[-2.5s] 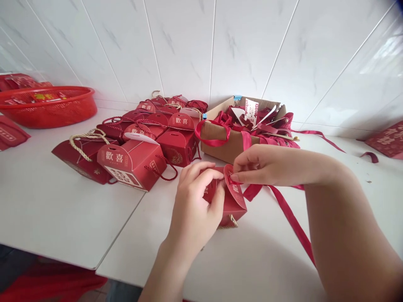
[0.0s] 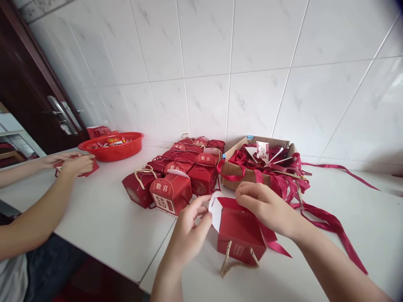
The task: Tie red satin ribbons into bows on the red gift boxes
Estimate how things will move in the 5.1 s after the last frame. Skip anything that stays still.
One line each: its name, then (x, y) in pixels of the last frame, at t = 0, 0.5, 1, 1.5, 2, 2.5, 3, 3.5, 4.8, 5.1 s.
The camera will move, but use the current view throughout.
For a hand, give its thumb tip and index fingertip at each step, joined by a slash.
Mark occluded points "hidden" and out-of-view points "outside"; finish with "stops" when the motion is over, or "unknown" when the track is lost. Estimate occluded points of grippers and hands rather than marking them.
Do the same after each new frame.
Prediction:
red gift box with gold rope handles: (239, 232) (244, 239) (241, 245) (242, 247) (244, 249) (246, 250) (245, 248) (249, 248) (249, 231) (250, 231)
red satin ribbon: (272, 242) (277, 250) (273, 255) (271, 253) (267, 249) (270, 250) (267, 245) (276, 249) (240, 205) (240, 207)
left hand: (211, 212)/(215, 194) (214, 217)/(218, 196) (215, 219)/(219, 196) (217, 219)/(220, 197) (219, 221)/(222, 198) (220, 221)/(223, 198) (223, 221)/(226, 201) (221, 203)/(220, 216) (222, 219)/(217, 225) (229, 214)/(228, 220)
right hand: (236, 197)/(249, 210) (231, 206)/(241, 215) (219, 201)/(236, 217) (219, 205)/(228, 222) (220, 209)/(227, 226) (221, 208)/(232, 229) (222, 206)/(232, 221) (223, 202)/(233, 218) (257, 235)/(274, 231) (254, 234)/(278, 236)

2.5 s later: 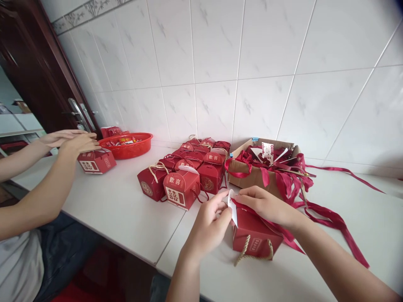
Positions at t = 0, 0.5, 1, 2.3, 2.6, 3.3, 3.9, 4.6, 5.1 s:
red gift box with gold rope handles: (255, 232) (255, 229) (258, 228) (257, 219) (257, 220) (257, 214) (255, 217) (256, 217) (258, 222)
red satin ribbon: (277, 230) (274, 228) (282, 231) (248, 196) (249, 198) (247, 198) (247, 201) (247, 202) (250, 208)
left hand: (231, 208)/(233, 190) (234, 208)/(235, 192) (232, 192)/(231, 203) (232, 208)/(227, 214) (238, 204)/(237, 210) (226, 193)/(215, 199) (223, 192)/(219, 189) (221, 203)/(231, 199) (230, 209)/(242, 208)
right hand: (232, 195)/(242, 214) (233, 194)/(242, 209) (234, 190)/(242, 206) (265, 222)/(281, 219) (262, 222)/(284, 223) (276, 209)/(282, 211) (279, 204)/(281, 207) (276, 210)/(282, 217) (274, 219)/(274, 220)

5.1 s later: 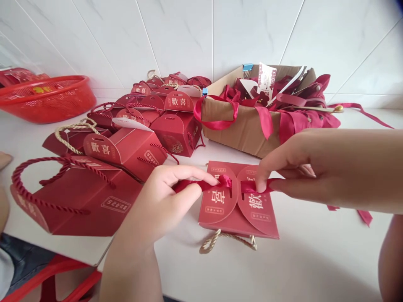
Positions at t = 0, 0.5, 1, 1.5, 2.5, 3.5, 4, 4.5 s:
red gift box with gold rope handles: (238, 201) (234, 207) (234, 223) hidden hidden hidden hidden hidden
red satin ribbon: (227, 181) (222, 185) (214, 184) hidden hidden hidden hidden hidden
left hand: (195, 186)/(215, 182) (182, 179)/(189, 165) (123, 156)/(127, 154) unknown
right hand: (264, 196)/(266, 198) (289, 193)/(294, 196) (281, 185)/(337, 202) unknown

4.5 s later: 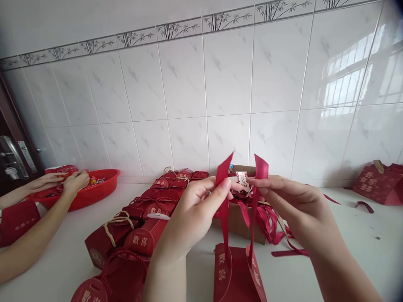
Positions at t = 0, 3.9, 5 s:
red satin ribbon: (225, 210) hidden (267, 193)

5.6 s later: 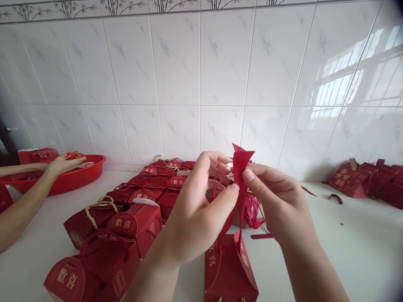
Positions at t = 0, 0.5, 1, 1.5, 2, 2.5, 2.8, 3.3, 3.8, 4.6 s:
red satin ribbon: (240, 178) (217, 187) (209, 186) (214, 186) (216, 187) (218, 189) (220, 192) (246, 198) (250, 202) (224, 208)
left hand: (234, 179)/(235, 167) (218, 158)/(216, 160) (208, 151)/(203, 149) (216, 157)/(211, 157) (217, 157)/(214, 158) (220, 159)/(218, 158) (230, 165)/(224, 161) (244, 179)/(231, 171) (240, 176)/(239, 179) (226, 194)/(225, 202)
right hand: (243, 171)/(236, 174) (244, 177)/(238, 168) (257, 167)/(258, 158) (265, 165)/(262, 157) (265, 167)/(264, 149) (263, 166)/(261, 153) (261, 165)/(257, 155) (244, 180)/(226, 175) (240, 166)/(240, 192) (240, 211)/(226, 202)

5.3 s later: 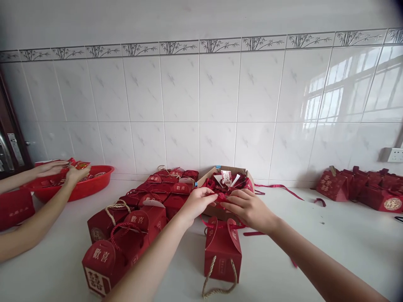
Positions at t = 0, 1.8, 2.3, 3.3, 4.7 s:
red satin ribbon: (221, 201) (225, 226) (224, 225) (222, 230) (221, 233)
left hand: (220, 195)/(217, 198) (169, 228)/(164, 225) (212, 225)/(209, 221) (218, 236)/(216, 243) (214, 233)/(212, 232)
right hand: (229, 207)/(221, 204) (277, 235)/(279, 244) (236, 224)/(241, 243) (240, 233)/(243, 241) (232, 232)/(244, 239)

